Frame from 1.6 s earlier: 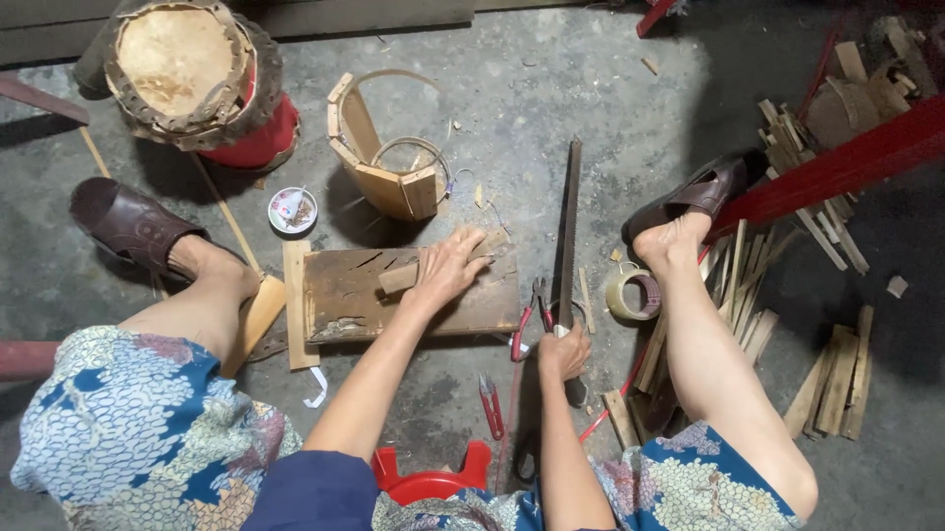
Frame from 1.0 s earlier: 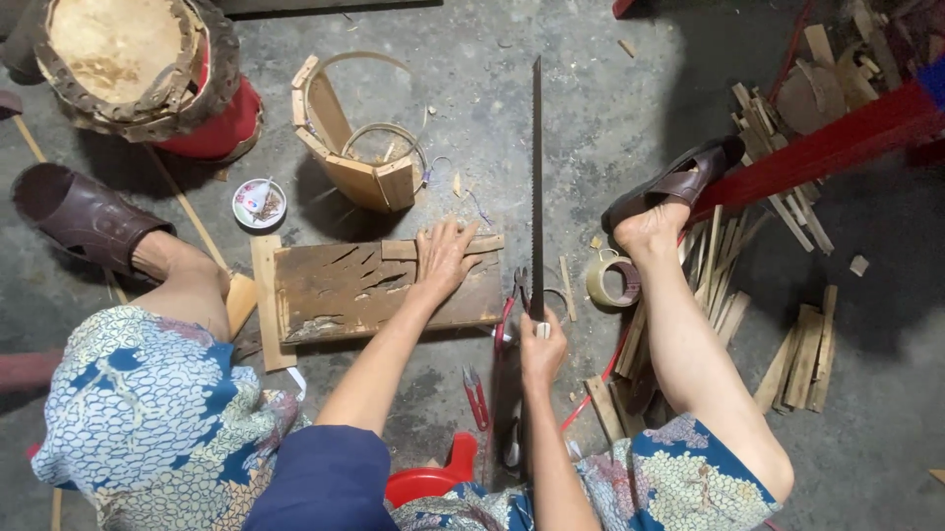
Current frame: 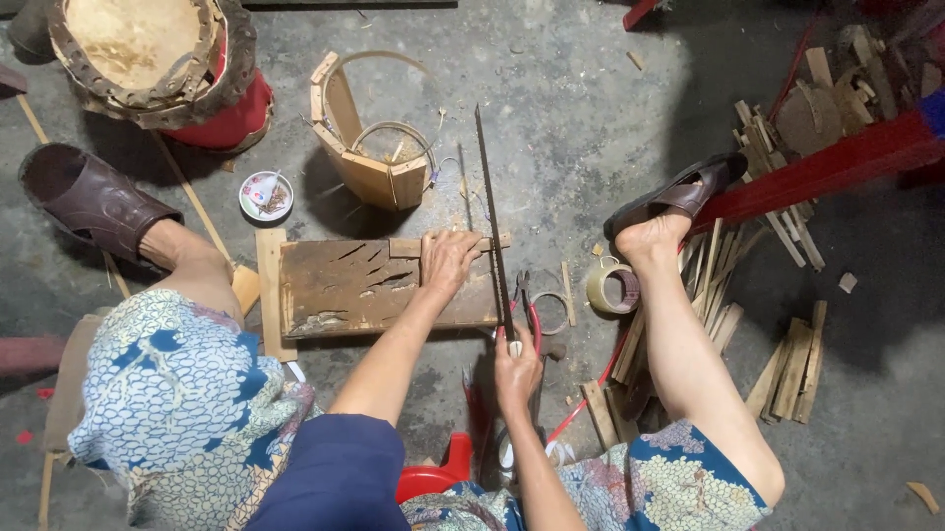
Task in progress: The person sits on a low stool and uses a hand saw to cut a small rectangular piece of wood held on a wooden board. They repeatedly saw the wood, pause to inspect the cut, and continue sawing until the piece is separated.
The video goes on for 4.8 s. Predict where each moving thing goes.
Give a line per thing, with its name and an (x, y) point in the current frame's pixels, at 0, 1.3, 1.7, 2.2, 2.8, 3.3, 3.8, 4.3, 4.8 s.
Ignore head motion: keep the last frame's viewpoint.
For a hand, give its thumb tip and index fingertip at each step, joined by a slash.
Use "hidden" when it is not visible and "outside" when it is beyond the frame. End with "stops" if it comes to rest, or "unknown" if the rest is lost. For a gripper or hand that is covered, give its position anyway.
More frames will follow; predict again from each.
right hand: (499, 335)/(508, 324) (497, 336)/(506, 323) (497, 338)/(507, 329) (496, 337)/(506, 326) (496, 343)/(503, 332) (495, 336)/(504, 326) (496, 351)/(502, 341) (496, 356)/(506, 342) (497, 339)/(509, 325)

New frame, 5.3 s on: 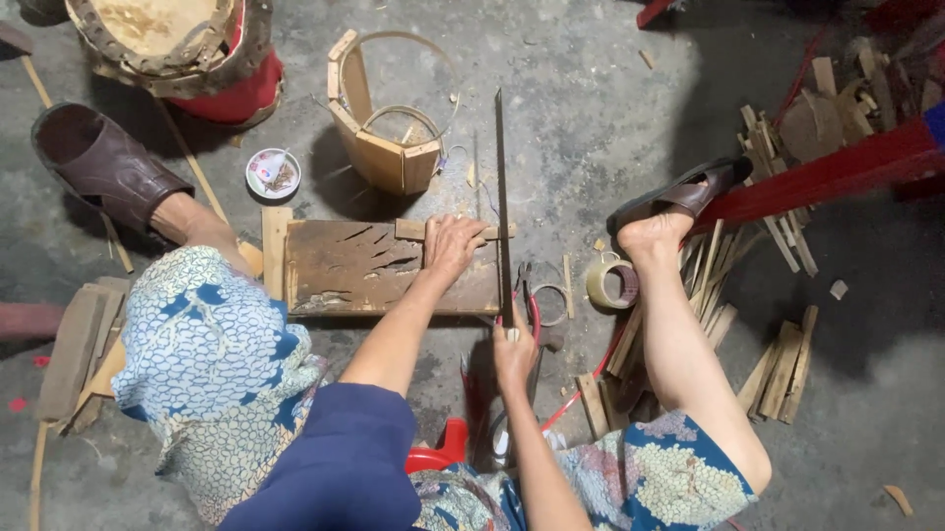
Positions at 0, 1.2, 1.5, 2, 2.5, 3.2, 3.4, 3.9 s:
hand saw: (503, 233) (502, 233) (502, 239) (538, 246) (565, 258) (571, 276) stops
small rectangular wood strip: (455, 230) (454, 230) (451, 230) (450, 228) (487, 232) (521, 305) (542, 318) (540, 300)
left hand: (482, 238)/(487, 228) (481, 240)/(486, 228) (480, 239)/(486, 229) (479, 237)/(482, 225) (507, 242)/(504, 225) (529, 223)/(547, 275) (550, 237)/(578, 282) (549, 236)/(583, 263)
right hand: (495, 326)/(511, 302) (496, 324)/(514, 295) (498, 331)/(522, 304) (518, 346)/(543, 316) (546, 313)/(581, 300) (701, 368)/(722, 358) (682, 158)/(660, 178) (701, 247)/(696, 257)

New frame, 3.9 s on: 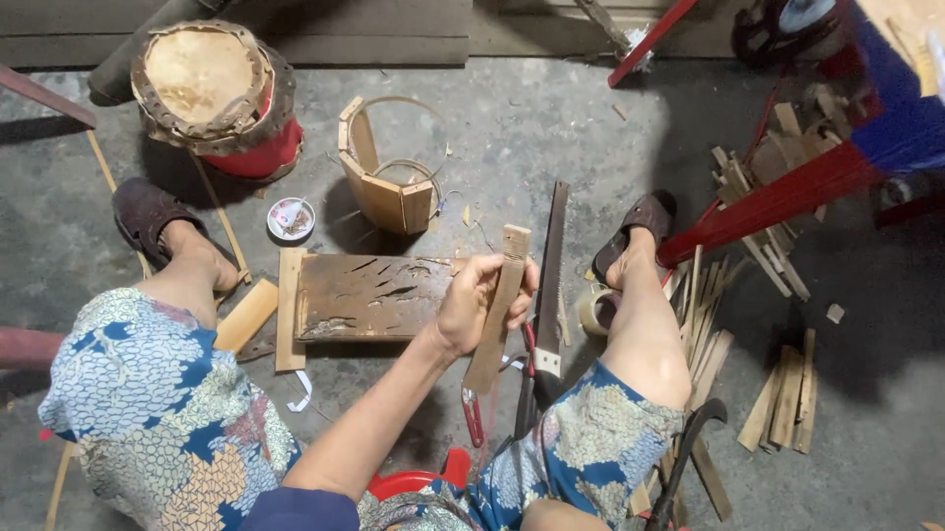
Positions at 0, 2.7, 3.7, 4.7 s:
hand saw: (549, 302) (549, 302) (557, 287) (554, 274)
small rectangular wood strip: (498, 310) (515, 278) (440, 275) (451, 267)
left hand: (501, 252)/(536, 277) (528, 277)/(534, 264) (467, 280)/(469, 268) (478, 278)/(479, 265)
right hand: (683, 277)/(685, 289) (670, 412)/(683, 405) (544, 330)/(577, 330) (541, 344)/(541, 339)

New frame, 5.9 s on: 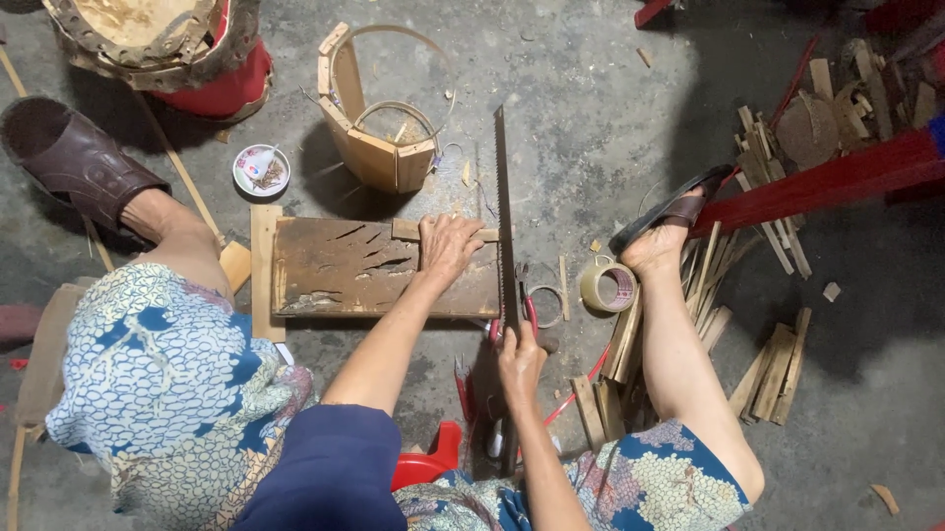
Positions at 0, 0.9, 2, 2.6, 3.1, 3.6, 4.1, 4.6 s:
hand saw: (506, 243) (502, 239) (503, 242) (505, 250) (517, 257) (520, 260) (515, 253) (500, 244)
worn brown wooden board: (387, 268) (387, 268) (387, 268) (387, 268) (405, 261) (409, 270) (387, 266) (387, 266)
left hand: (479, 244)/(482, 228) (480, 234)/(481, 230) (480, 234)/(479, 230) (456, 245)/(449, 207) (341, 240)/(295, 218) (348, 256)/(299, 236) (410, 249)/(404, 219) (469, 234)/(470, 219)
right hand: (508, 333)/(505, 330) (505, 328)/(506, 323) (503, 332)/(504, 326) (506, 340)/(510, 334) (515, 337)/(519, 331) (520, 345)/(526, 336) (512, 340)/(518, 329) (498, 332)/(503, 329)

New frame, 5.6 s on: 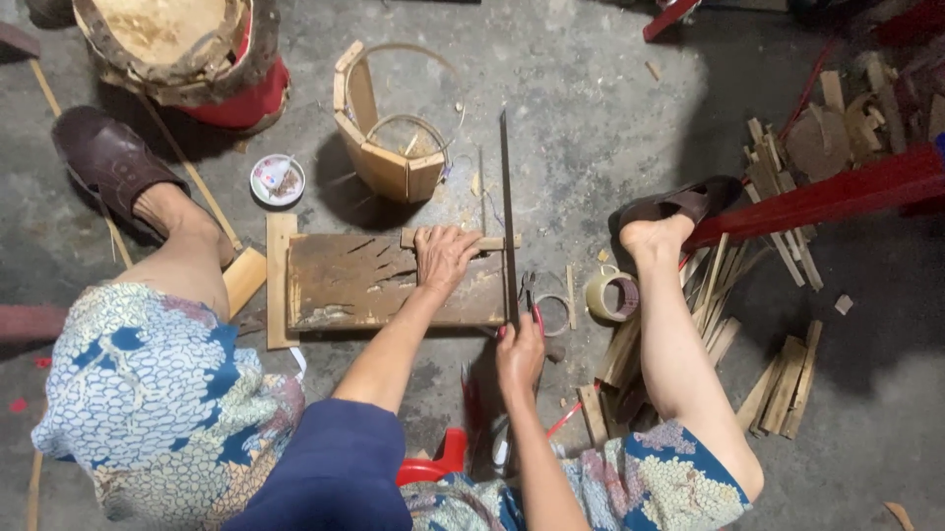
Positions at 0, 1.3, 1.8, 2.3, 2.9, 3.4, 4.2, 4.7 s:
right hand: (510, 331)/(515, 325) (511, 349)/(516, 346) (509, 343)/(512, 342) (508, 347)/(513, 340) (508, 343)/(516, 334) stops

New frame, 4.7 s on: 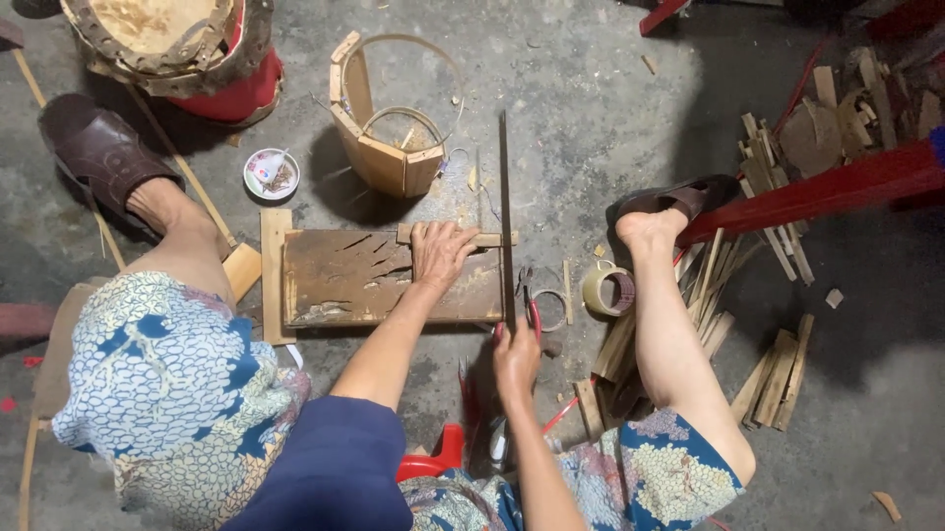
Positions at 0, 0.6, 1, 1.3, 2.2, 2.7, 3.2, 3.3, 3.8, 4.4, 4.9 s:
hand saw: (506, 243) (510, 259) (508, 252) (508, 261) (507, 256) (508, 245) (508, 236) (507, 237) (506, 256) (514, 255) (564, 258)
right hand: (506, 334)/(515, 324) (506, 339)/(515, 330) (508, 337)/(516, 329) (504, 345)/(512, 335) (506, 341)/(512, 335) (506, 330)/(510, 325) (506, 320)/(511, 317) (505, 327)/(512, 321) (506, 340)/(509, 333) (509, 339)/(509, 341) (553, 313)/(566, 283)

